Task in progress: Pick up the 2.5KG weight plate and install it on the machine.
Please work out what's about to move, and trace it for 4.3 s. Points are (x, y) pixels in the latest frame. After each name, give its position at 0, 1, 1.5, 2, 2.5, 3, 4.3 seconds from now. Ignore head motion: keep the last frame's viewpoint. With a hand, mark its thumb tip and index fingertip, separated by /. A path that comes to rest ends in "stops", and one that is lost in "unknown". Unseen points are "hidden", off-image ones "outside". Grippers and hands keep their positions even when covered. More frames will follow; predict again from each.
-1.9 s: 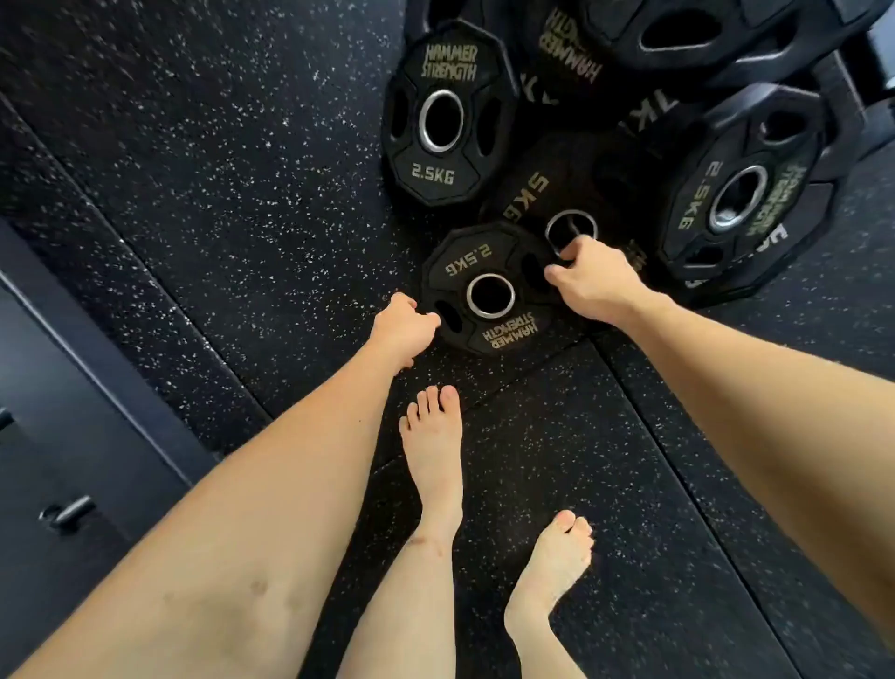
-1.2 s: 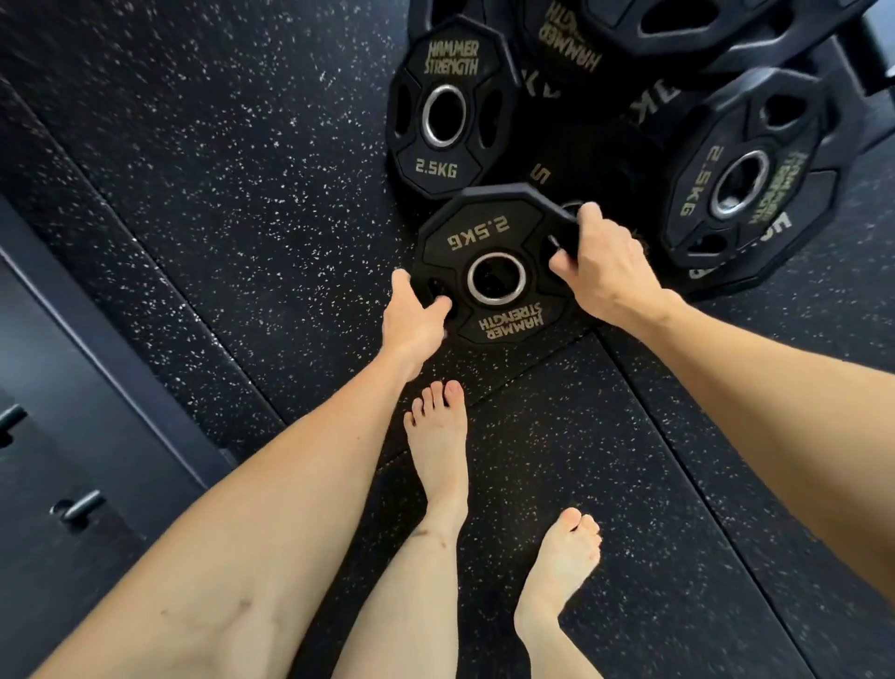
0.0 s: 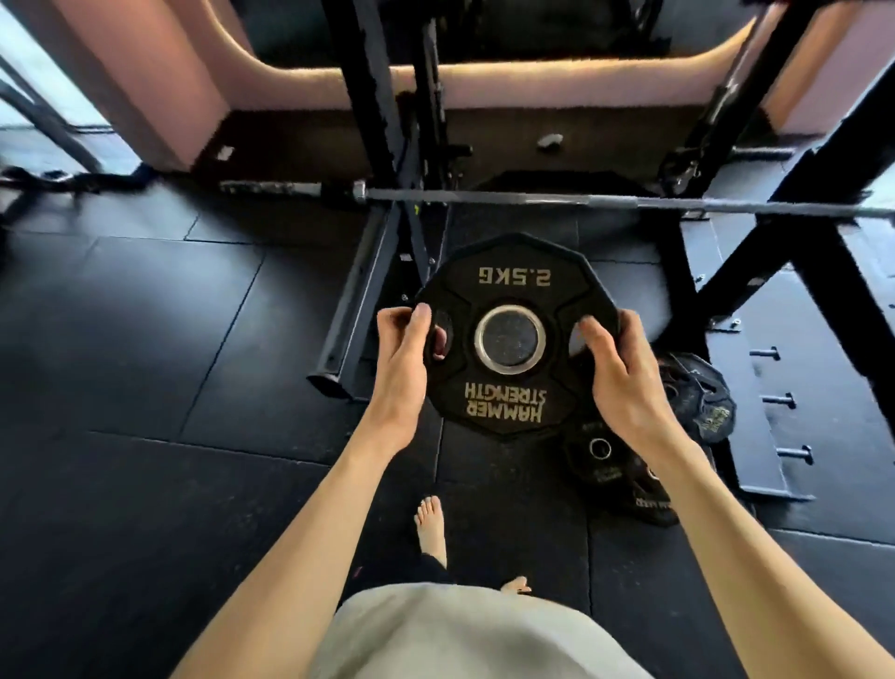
black 2.5KG weight plate: (509, 339) outside outside outside outside outside outside
left hand: (416, 309)/(419, 324) outside outside outside outside outside outside
right hand: (580, 317)/(579, 328) outside outside outside outside outside outside

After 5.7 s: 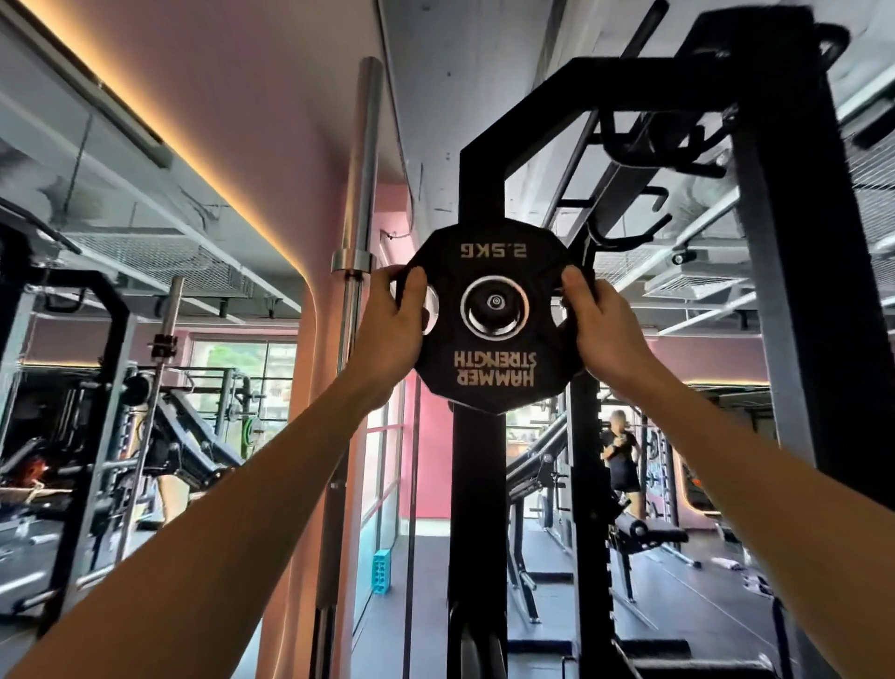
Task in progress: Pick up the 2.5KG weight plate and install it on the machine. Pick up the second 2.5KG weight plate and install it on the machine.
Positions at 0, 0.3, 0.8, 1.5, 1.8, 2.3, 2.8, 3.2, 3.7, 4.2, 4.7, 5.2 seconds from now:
black 2.5KG weight plate: (495, 311) (489, 329) (483, 343) (484, 348) (484, 348) hidden hidden hidden hidden hidden hidden hidden
left hand: (416, 268)/(419, 273) (425, 296)/(425, 303) (429, 315)/(428, 319) (428, 435)/(421, 435) (422, 606)/(412, 616) outside unknown
right hand: (568, 260)/(556, 290) (552, 292)/(545, 310) (539, 314)/(542, 323) (535, 434)/(538, 452) (548, 608)/(565, 647) outside unknown

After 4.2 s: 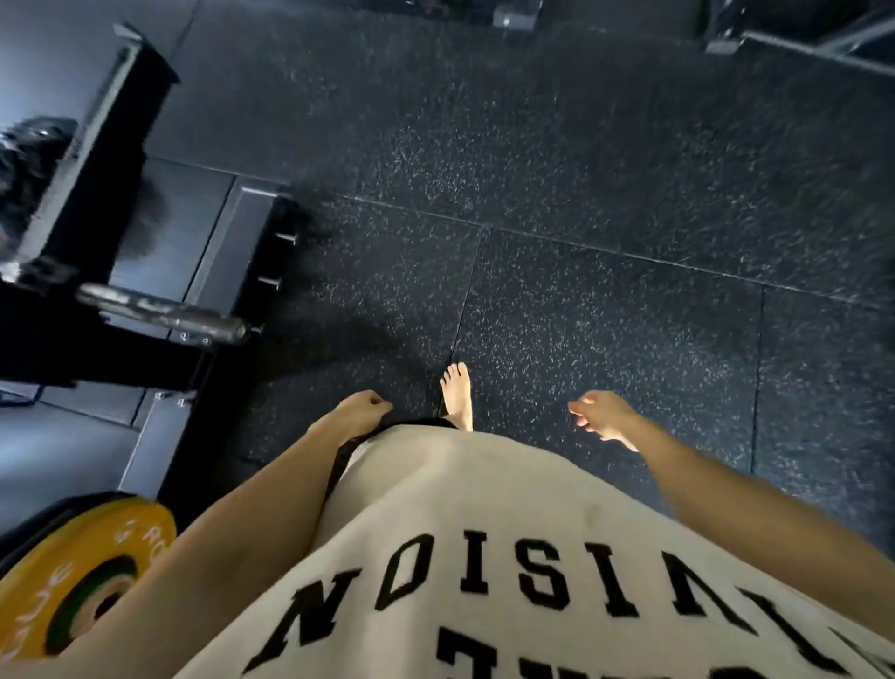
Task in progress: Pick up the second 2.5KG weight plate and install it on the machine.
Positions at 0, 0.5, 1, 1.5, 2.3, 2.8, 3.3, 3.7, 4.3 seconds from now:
black 2.5KG weight plate: hidden (36, 138) (36, 138) (36, 138) (36, 138) (36, 138) (36, 138) (40, 141) outside
left hand: (390, 404)/(384, 407) (397, 200)/(395, 210) (351, 85)/(352, 103) outside outside outside outside (10, 144)/(2, 162) outside
right hand: (571, 406)/(574, 416) (542, 180)/(545, 185) (463, 6)/(469, 6) outside outside outside outside/(11, 82) (60, 134)/(73, 140) outside

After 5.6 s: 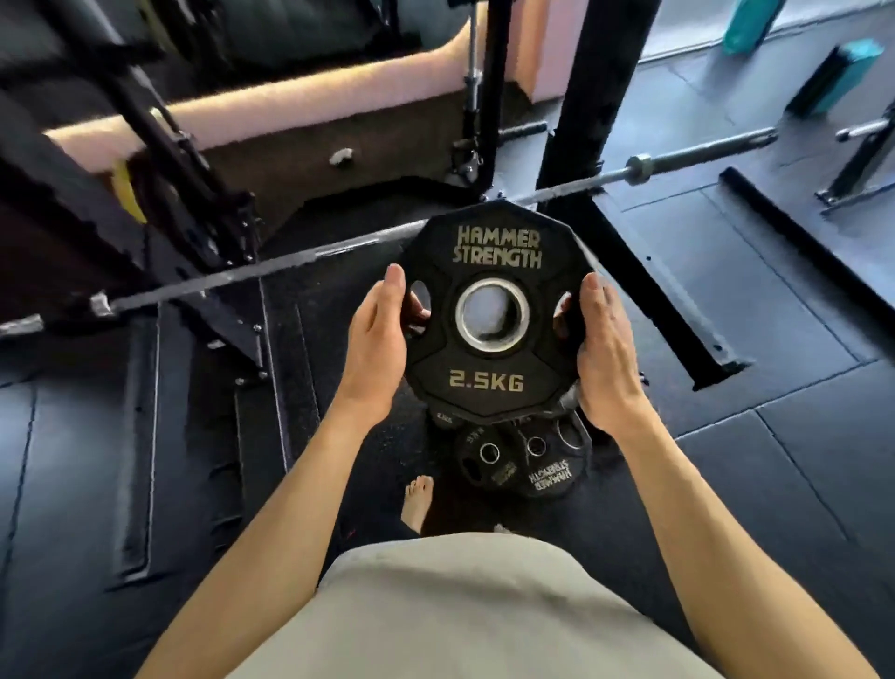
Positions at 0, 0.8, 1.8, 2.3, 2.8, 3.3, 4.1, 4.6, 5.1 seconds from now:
black 2.5KG weight plate: (492, 314) outside outside outside outside outside outside outside outside
right hand: (589, 269)/(564, 302) outside outside outside outside outside outside outside outside

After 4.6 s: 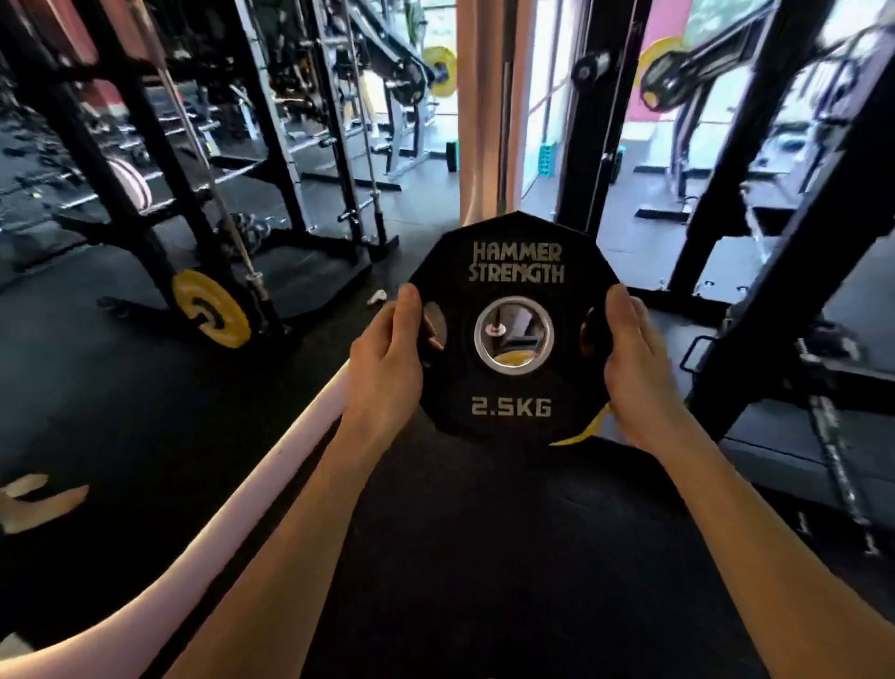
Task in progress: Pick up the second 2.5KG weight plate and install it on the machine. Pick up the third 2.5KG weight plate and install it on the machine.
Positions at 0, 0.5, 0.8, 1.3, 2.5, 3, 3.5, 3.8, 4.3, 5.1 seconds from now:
black 2.5KG weight plate: (513, 335) (571, 75) outside outside outside outside outside outside hidden hidden
left hand: (411, 285)/(434, 331) (476, 13)/(497, 93) outside outside outside outside outside (573, 41)/(562, 54) (537, 247)/(529, 256) (502, 500)/(497, 500)
right hand: (608, 278)/(572, 299) (716, 7)/(664, 78) outside outside outside outside outside (653, 29)/(658, 38) (612, 251)/(617, 259) (593, 582)/(590, 593)

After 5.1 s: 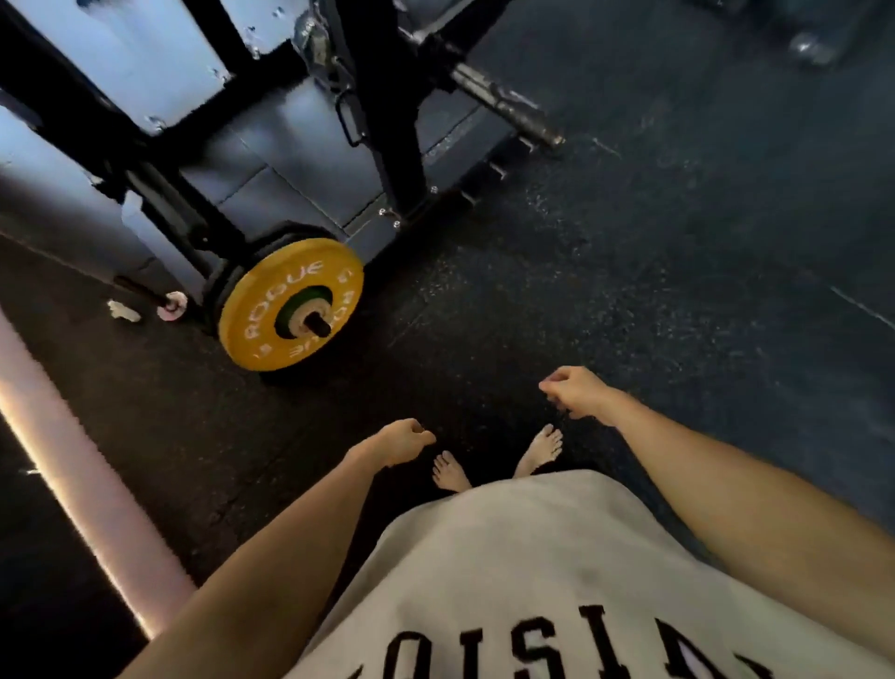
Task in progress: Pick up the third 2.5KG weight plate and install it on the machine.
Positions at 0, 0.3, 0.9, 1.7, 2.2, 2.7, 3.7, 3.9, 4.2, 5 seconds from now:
left hand: (437, 436)/(429, 437) (519, 430)/(509, 433) (670, 315)/(652, 322) (765, 71)/(762, 79) outside/(725, 5) outside outside outside outside outside/(306, 6)
right hand: (547, 389)/(550, 395) (671, 453)/(667, 461) (840, 409)/(830, 419) outside outside outside outside outside outside outside

